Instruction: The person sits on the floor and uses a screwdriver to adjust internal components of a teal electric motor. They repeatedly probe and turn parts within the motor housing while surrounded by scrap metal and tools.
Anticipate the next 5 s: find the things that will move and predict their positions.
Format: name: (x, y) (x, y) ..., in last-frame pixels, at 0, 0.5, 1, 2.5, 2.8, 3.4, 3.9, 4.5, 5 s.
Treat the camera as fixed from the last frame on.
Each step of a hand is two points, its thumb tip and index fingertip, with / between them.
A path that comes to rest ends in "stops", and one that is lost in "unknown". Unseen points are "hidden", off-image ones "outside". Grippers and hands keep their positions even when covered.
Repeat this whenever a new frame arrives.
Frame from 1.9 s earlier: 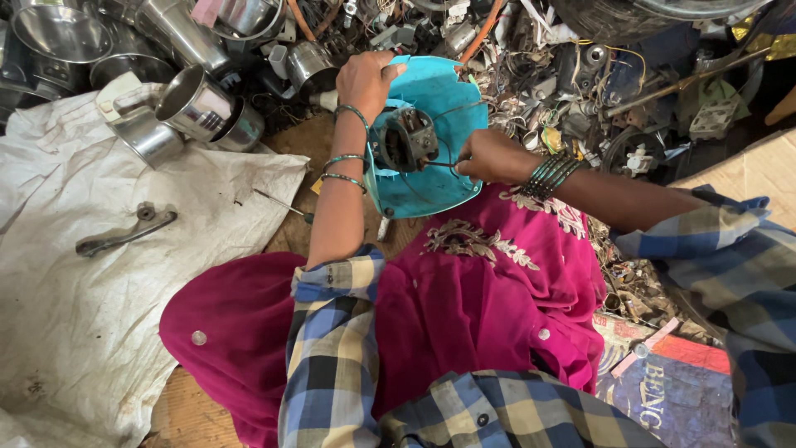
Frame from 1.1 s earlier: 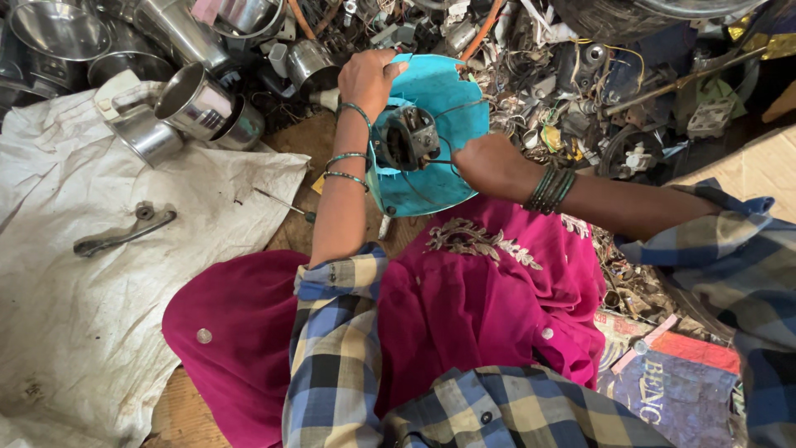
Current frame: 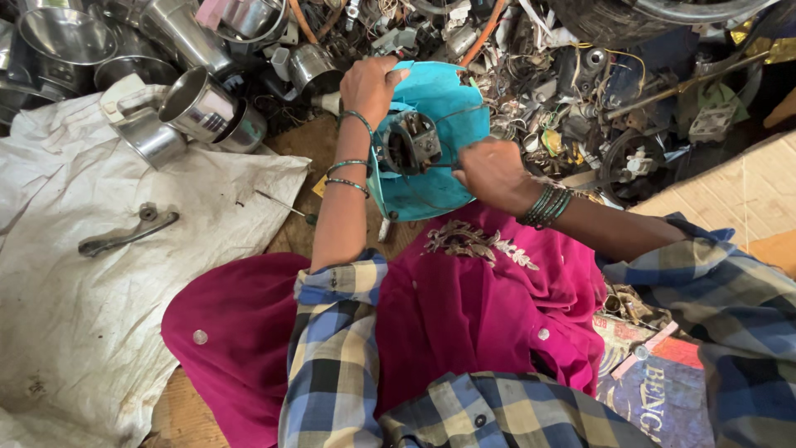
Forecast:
teal plastic housing with electric motor: (428, 141) (426, 141) (426, 141) (427, 141) (425, 144) (422, 169) stops
black-handled screwdriver: (455, 165) (457, 169) (453, 169) (452, 171) (452, 171) (471, 177) (464, 173) stops
left hand: (406, 73)/(392, 70) (405, 72)/(394, 61) (406, 70)/(393, 63) (409, 73)/(391, 76) (407, 76)/(392, 77) (427, 110)/(418, 109) (424, 116)/(415, 117) (423, 125)/(423, 114) (414, 131)/(429, 115)
right hand: (455, 178)/(472, 167) (457, 185)/(469, 162) (467, 175)/(468, 168) (471, 184)/(471, 179) (475, 195)/(464, 171) (475, 188)/(481, 170) (468, 186)/(471, 171) (465, 191)/(476, 170) (464, 186)/(461, 192)

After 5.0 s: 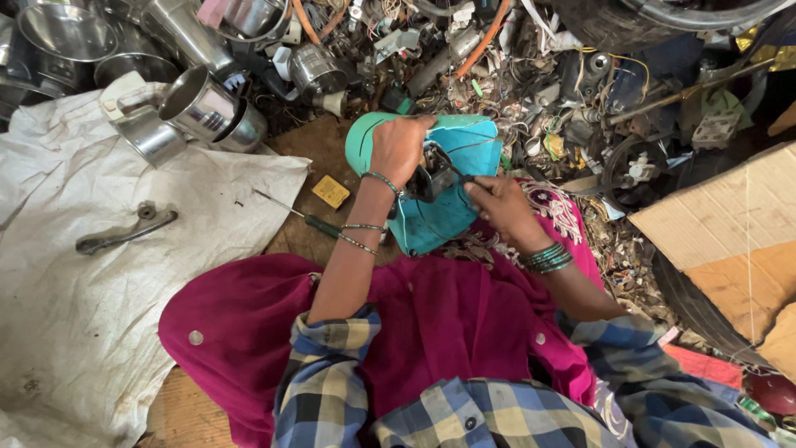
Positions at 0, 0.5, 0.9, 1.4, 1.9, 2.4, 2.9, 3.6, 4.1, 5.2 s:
black-handled screwdriver: (468, 179) (470, 181) (464, 177) (461, 191) (455, 194) (454, 194) (455, 193) (460, 183) (460, 184) (459, 200)
right hand: (467, 188)/(464, 195) (468, 193)/(475, 175) (486, 199)/(472, 170) (463, 200)/(460, 193) (456, 202)/(456, 216) (456, 202)/(455, 209) (456, 201)/(453, 202) (457, 191)/(463, 192) (458, 194)/(469, 184) (465, 190)/(455, 199)

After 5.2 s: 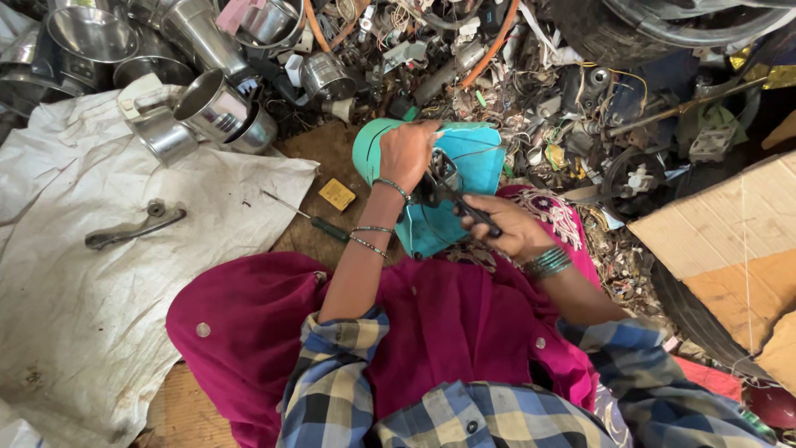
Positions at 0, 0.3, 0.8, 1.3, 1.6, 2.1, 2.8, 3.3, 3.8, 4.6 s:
teal plastic housing with electric motor: (435, 180) (435, 182) (436, 181) (432, 178) (430, 171) (402, 137) (391, 150) (392, 153) (385, 162) (373, 188)
black-handled screwdriver: (464, 207) (463, 195) (465, 189) (461, 184) (491, 186) (486, 181) (450, 204) (457, 202) (463, 166) (490, 208)
left hand: (439, 134)/(438, 125) (438, 137)/(439, 131) (438, 138)/(442, 127) (437, 130)/(437, 123) (421, 113)/(420, 104) (363, 79)/(351, 74) (345, 121)/(340, 86) (402, 190)/(418, 128) (385, 183)/(387, 150) (380, 199)/(367, 170)
right hand: (470, 197)/(460, 206) (465, 197)/(454, 188) (463, 196)/(456, 181) (478, 206)/(458, 173) (486, 196)/(485, 176) (474, 178)/(483, 170) (447, 178)/(445, 172) (452, 173)/(455, 156) (447, 161)/(453, 138) (494, 227)/(494, 199)

